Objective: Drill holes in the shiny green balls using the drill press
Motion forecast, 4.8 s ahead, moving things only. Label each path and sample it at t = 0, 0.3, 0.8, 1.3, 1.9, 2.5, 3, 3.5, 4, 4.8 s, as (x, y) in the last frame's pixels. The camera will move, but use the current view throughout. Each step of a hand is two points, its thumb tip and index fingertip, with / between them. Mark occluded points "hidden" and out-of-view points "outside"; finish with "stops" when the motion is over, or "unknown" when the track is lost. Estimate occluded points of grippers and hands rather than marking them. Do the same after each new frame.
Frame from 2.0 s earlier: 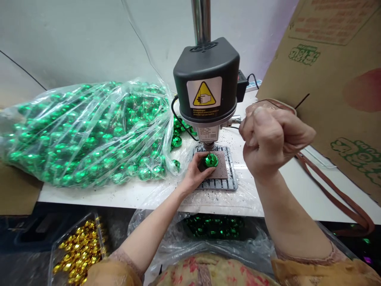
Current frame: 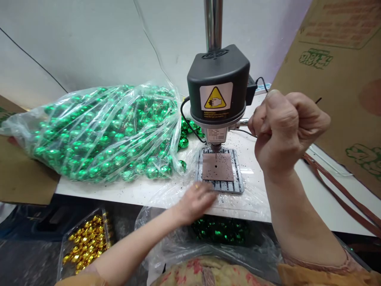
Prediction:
drill press feed lever: (244, 122) (244, 122) (246, 123) (247, 123) (246, 124) (246, 125) (246, 130) (245, 123) (244, 124) (247, 125)
shiny green ball: (183, 142) (183, 142) (205, 154) (217, 161) (220, 161) (218, 161) (218, 161) (223, 196) hidden hidden
shiny green ball: hidden hidden hidden hidden (185, 152) (185, 152) (185, 152) (185, 152) (183, 153) (212, 157)
left hand: (210, 198)/(216, 193) (186, 144)/(190, 141) (204, 153)/(201, 147) (218, 167)/(214, 154) (221, 169)/(216, 155) (222, 169)/(216, 155) (221, 170)/(216, 156) (231, 206)/(224, 186) (184, 147)/(184, 144) (211, 157)/(207, 149)
right hand: (266, 94)/(271, 134) (265, 98)/(269, 135) (269, 98)/(267, 137) (265, 106)/(259, 131) (269, 114)/(273, 148) (255, 136)/(272, 161) (247, 150)/(265, 170) (264, 89)/(272, 127) (268, 91)/(270, 129) (271, 100)/(262, 131)

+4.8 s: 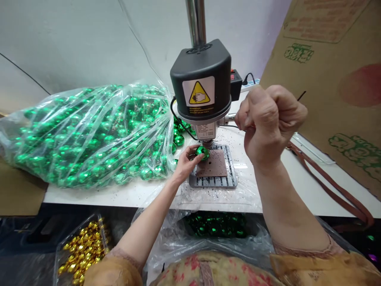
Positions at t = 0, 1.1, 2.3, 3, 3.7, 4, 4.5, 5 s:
shiny green ball: (202, 153) (210, 158) (207, 158) (221, 220) hidden hidden hidden hidden
shiny green ball: (178, 141) (178, 141) (178, 141) (178, 141) (184, 140) (198, 155) (208, 157) (210, 157)
left hand: (204, 154)/(200, 146) (215, 165)/(207, 153) (216, 165)/(208, 153) (232, 247)/(229, 222) (189, 141)/(184, 136) (200, 156)/(196, 150) (212, 163)/(207, 151) (214, 165)/(208, 152)
right hand: (251, 93)/(247, 125) (247, 92)/(258, 129) (238, 139)/(256, 158) (247, 84)/(257, 123) (247, 85)/(259, 123) (249, 87)/(259, 124) (250, 86)/(254, 125) (246, 100)/(256, 136)

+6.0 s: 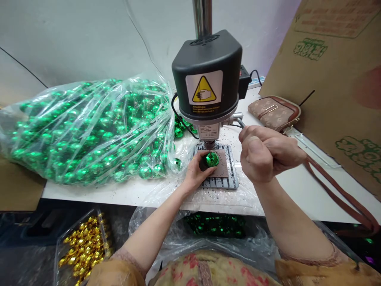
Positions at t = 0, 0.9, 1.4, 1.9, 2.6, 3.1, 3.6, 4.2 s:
shiny green ball: (212, 160) (225, 232) hidden hidden hidden hidden hidden hidden
shiny green ball: (179, 133) (179, 133) (182, 144) (200, 154) (213, 160) stops
left hand: (215, 166)/(209, 152) (234, 254)/(230, 229) (186, 147)/(185, 140) (202, 155)/(199, 145) (216, 166)/(210, 152) stops
right hand: (244, 139)/(265, 160) (261, 82)/(268, 124) (263, 83)/(269, 126) (263, 89)/(269, 131) (263, 85)/(269, 128) (255, 120)/(264, 151) (247, 137)/(266, 159) (257, 84)/(265, 130)

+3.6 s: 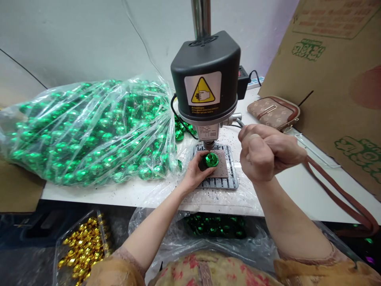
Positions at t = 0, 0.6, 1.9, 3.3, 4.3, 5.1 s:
shiny green ball: (179, 136) (179, 136) hidden (209, 160) stops
right hand: (247, 138)/(265, 160) (256, 85)/(265, 131) (262, 61)/(268, 108) (270, 52)/(269, 109) (256, 122)/(264, 153) (244, 139)/(264, 161)

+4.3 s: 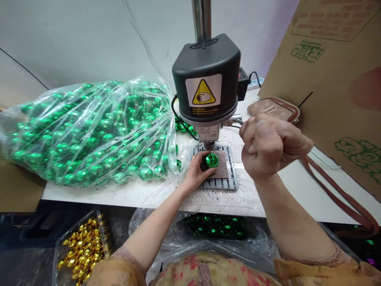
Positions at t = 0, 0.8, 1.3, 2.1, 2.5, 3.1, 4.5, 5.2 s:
shiny green ball: (177, 164) (177, 164) (177, 164) (175, 167) (174, 161) (192, 172) hidden (206, 157)
left hand: (215, 167)/(210, 153) (216, 167)/(210, 153) (215, 166)/(208, 153) (178, 168)/(186, 164) (178, 164)/(180, 150) (189, 174)/(199, 168) unknown
right hand: (256, 123)/(264, 153) (244, 139)/(264, 161) (250, 116)/(262, 149) (258, 90)/(265, 131) (258, 92)/(267, 131) (261, 95)/(263, 134) (265, 102)/(267, 138) (263, 106)/(269, 139)

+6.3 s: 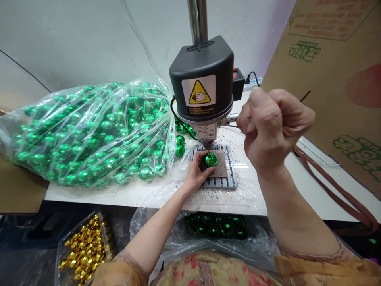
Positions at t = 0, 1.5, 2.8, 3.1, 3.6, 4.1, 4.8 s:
shiny green ball: (180, 149) (180, 149) (179, 150) (179, 149) (193, 153) (207, 158) (210, 161)
left hand: (216, 166)/(208, 153) (216, 166)/(208, 154) (178, 154)/(185, 144) (181, 154)/(183, 144) (190, 148)/(190, 144) (208, 158)/(204, 151) (215, 164)/(209, 153)
right hand: (250, 95)/(257, 135) (239, 142)/(257, 162) (250, 83)/(261, 124) (251, 86)/(260, 125) (257, 88)/(259, 125) (244, 100)/(240, 119) (249, 111)/(263, 143)

